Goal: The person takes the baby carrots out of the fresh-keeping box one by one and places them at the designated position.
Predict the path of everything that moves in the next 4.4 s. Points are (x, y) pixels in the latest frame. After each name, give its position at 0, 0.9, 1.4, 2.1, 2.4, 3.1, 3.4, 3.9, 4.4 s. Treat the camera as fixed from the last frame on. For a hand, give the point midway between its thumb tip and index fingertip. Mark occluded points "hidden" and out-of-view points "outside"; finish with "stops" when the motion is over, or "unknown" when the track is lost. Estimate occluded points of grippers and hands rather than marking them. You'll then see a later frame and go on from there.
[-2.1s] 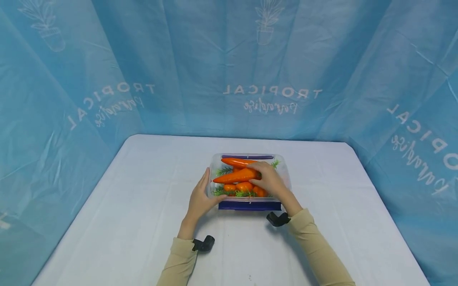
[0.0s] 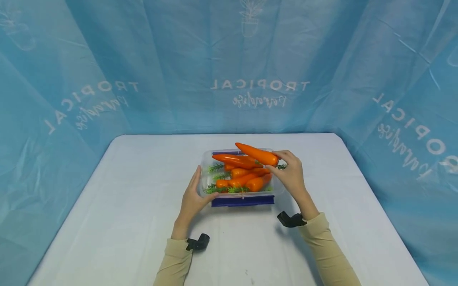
orange carrot with green leaves: (259, 155) (286, 155) (290, 161) (287, 169) (285, 170) (282, 174) (282, 174) (281, 174) (278, 177)
right hand: (263, 159) (287, 161) (291, 167) (286, 173) (284, 175) (282, 179) (282, 179) (282, 180) (284, 175)

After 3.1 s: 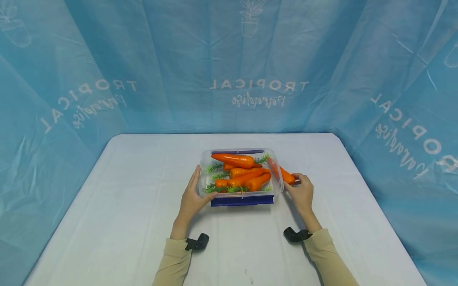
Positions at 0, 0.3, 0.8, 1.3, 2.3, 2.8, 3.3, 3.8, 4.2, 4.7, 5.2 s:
right hand: (281, 178) (281, 179) (281, 180) (283, 175) (268, 163) (258, 158) (248, 155) (242, 155) (242, 158) (241, 160) (241, 162)

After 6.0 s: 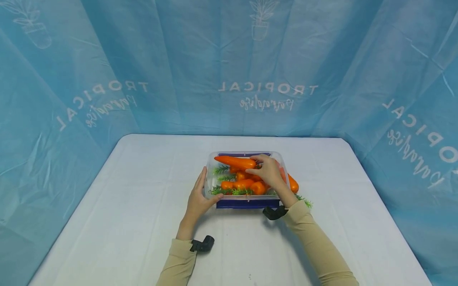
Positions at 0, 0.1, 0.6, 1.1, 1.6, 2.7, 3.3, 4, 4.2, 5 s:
orange carrot with green leaves: (238, 162) (238, 161) (241, 157) (258, 155) (272, 156) (296, 159) (298, 164) (297, 167) (296, 169) (295, 172)
right hand: (243, 164) (242, 164) (245, 161) (262, 160) (275, 161) (298, 166) (300, 170) (297, 173) (297, 174) (296, 177)

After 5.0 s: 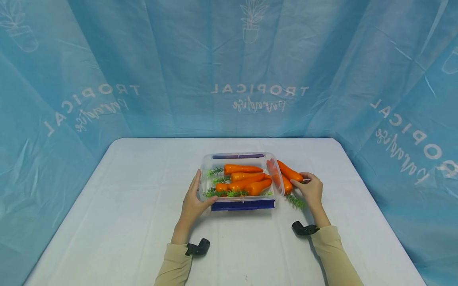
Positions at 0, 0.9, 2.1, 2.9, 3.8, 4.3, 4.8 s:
orange carrot with green leaves: (258, 187) (258, 187) (258, 187) (258, 187) (256, 185) (252, 174) (262, 165)
right hand: (289, 177) (291, 174) (255, 173) (247, 184) (247, 185) (241, 173) (253, 162)

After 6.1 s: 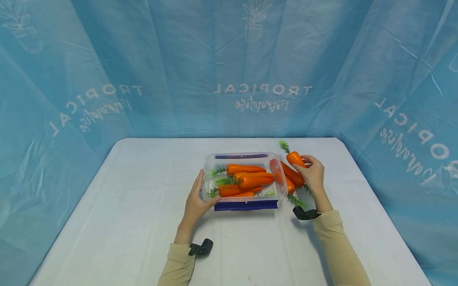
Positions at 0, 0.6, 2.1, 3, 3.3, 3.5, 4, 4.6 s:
orange carrot with green leaves: (300, 164) (301, 170) (305, 181) stops
right hand: (291, 160) (293, 166) (283, 159) (252, 166) (249, 170) (247, 172) (247, 178) (243, 175)

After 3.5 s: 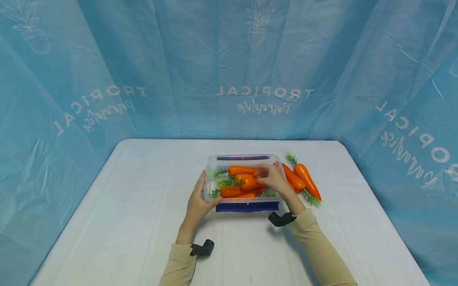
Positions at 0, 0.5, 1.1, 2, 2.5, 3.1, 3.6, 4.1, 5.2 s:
orange carrot with green leaves: (254, 183) (254, 184) (252, 180) (275, 162) (296, 163) (312, 170) (314, 175) (316, 178) (326, 185)
right hand: (249, 173) (248, 179) (244, 176) (267, 158) (290, 160) (305, 166) (308, 170) (309, 173) (296, 161)

